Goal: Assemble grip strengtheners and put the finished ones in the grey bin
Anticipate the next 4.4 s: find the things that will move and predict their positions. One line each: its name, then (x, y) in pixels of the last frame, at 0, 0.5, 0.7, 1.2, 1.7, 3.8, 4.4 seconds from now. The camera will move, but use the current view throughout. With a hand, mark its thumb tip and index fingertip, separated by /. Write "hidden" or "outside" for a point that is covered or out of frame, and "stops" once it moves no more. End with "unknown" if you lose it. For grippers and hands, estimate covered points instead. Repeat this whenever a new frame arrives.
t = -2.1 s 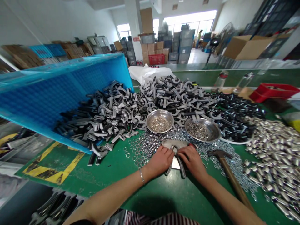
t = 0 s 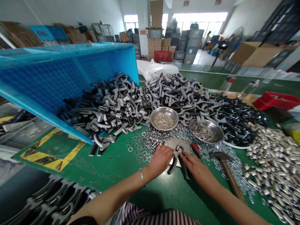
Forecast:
wooden-handled claw hammer: (229, 174) (229, 171) (237, 167) (197, 162) (207, 164) hidden hidden
grey and black grip strengthener: (178, 159) (179, 158) (179, 158) (177, 158) (180, 157) (113, 162) (114, 160)
left hand: (174, 156)/(175, 156) (173, 151)/(173, 151) (174, 150)/(174, 150) (171, 144)/(171, 147) (180, 142)/(178, 145) (134, 147)/(137, 143) (186, 136)/(185, 137)
right hand: (190, 165)/(179, 155) (233, 183)/(240, 189) (233, 179)/(236, 175) (199, 171)/(200, 175) (203, 171)/(204, 178) unknown

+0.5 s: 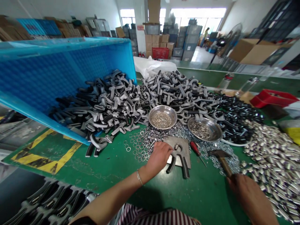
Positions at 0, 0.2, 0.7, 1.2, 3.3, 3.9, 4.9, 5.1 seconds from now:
wooden-handled claw hammer: (227, 169) (235, 166) (196, 162) (205, 163) hidden hidden (238, 193) (238, 193)
grey and black grip strengthener: (178, 157) (178, 158) (176, 157) (179, 157) (110, 162) stops
left hand: (172, 151)/(172, 151) (173, 149)/(172, 149) (170, 144)/(170, 146) (179, 141)/(177, 144) (132, 147)/(135, 142) (185, 135)/(184, 136) (180, 163)/(177, 162) (185, 170)/(182, 168)
right hand: (231, 182)/(237, 187) (232, 178)/(234, 173) (198, 170)/(198, 174) (202, 170)/(202, 177) unknown

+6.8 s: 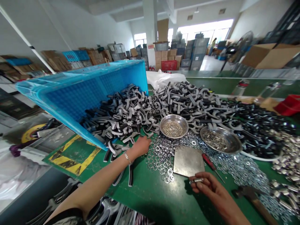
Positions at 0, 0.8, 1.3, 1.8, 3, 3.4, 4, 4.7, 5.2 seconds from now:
grey and black T-shaped gripper handle: hidden (185, 173) (199, 201) (169, 158) (185, 162) (191, 166) (191, 178) (186, 180) (185, 181)
small steel spring: (198, 181) (206, 179) (203, 187) (172, 157) (186, 158) (193, 161) (196, 176) (191, 181) (190, 183)
left hand: (146, 142)/(149, 143) (188, 178)/(190, 167) (204, 214)/(207, 198) (176, 154)/(176, 159) (193, 158)/(192, 163) (199, 158)/(199, 164) (197, 169)/(198, 174) (193, 178)/(191, 180) (191, 180)/(190, 182)
right hand: (200, 181)/(196, 177) (209, 180)/(207, 178) (205, 187)/(201, 187) (185, 151)/(185, 153) (250, 158)/(247, 157) (253, 144)/(254, 150) (208, 187)/(206, 185) (198, 189)/(195, 207) (196, 186)/(191, 207)

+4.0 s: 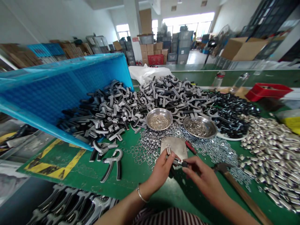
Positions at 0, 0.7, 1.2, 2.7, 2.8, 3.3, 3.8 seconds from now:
grey and black T-shaped gripper handle: (172, 162) (169, 165) (168, 167) (169, 151) (171, 143) (175, 147) (173, 152)
small steel spring: (177, 160) (173, 165) (172, 168) (173, 151) (175, 143) (178, 146) (178, 146)
left hand: (175, 153)/(177, 158) (172, 162)/(171, 164) (171, 164)/(171, 166) (171, 152)/(173, 151) (172, 147)/(173, 146) (182, 148)/(179, 145) (193, 126)/(193, 129)
right hand: (184, 167)/(184, 166) (175, 170)/(174, 186) (175, 168)/(172, 187) (181, 165)/(177, 179) (183, 164)/(179, 175) (202, 183)/(200, 190) unknown

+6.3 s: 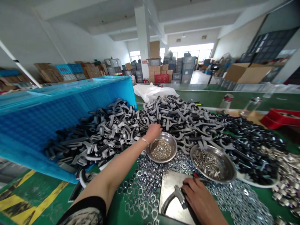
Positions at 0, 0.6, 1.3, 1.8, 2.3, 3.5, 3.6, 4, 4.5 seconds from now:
grey and black T-shaped gripper handle: (179, 196) (187, 196) outside outside outside (181, 211) stops
grey and black hooked gripper handle: hidden (164, 127) outside outside outside (175, 201) (175, 201) (175, 201) (170, 199)
small steel spring: hidden (197, 191) (188, 220) outside hidden hidden hidden hidden hidden
left hand: (163, 129)/(162, 129) (164, 128)/(166, 128) outside outside outside (204, 162)/(203, 165) (205, 160)/(204, 161) (183, 172)/(185, 172) (169, 196)/(167, 197)
right hand: (188, 190)/(183, 190) (196, 194)/(193, 191) outside outside outside (217, 165)/(219, 166) (219, 176)/(223, 175) (195, 197)/(196, 199) (185, 188)/(189, 194)

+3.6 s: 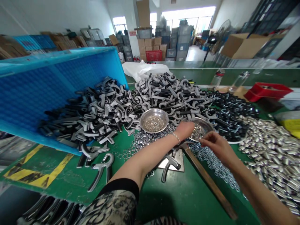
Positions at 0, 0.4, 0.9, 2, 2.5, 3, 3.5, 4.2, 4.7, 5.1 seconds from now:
red-handled screwdriver: (184, 142) (184, 142) (184, 142) (184, 142) (184, 142) (185, 144) (180, 142) (176, 144) (176, 132) (178, 141)
wooden-handled claw hammer: (202, 171) (202, 171) hidden (191, 158) (207, 169) (220, 171) stops
grey and black hooked gripper handle: (165, 157) (165, 157) (161, 156) (169, 156) (167, 153) (161, 151) stops
left hand: (192, 128)/(191, 129) (172, 136)/(173, 137) (161, 153)/(159, 155) (174, 169)/(171, 156) (171, 164)/(165, 146) (163, 158)/(163, 150) stops
right hand: (201, 136)/(204, 136) (181, 152)/(182, 154) (174, 147)/(177, 152) (191, 162)/(193, 165) (205, 171)/(203, 178) (187, 150)/(190, 150) (173, 141)/(174, 143) (168, 144)/(169, 146) (170, 132)/(170, 139) (171, 142)/(171, 144)

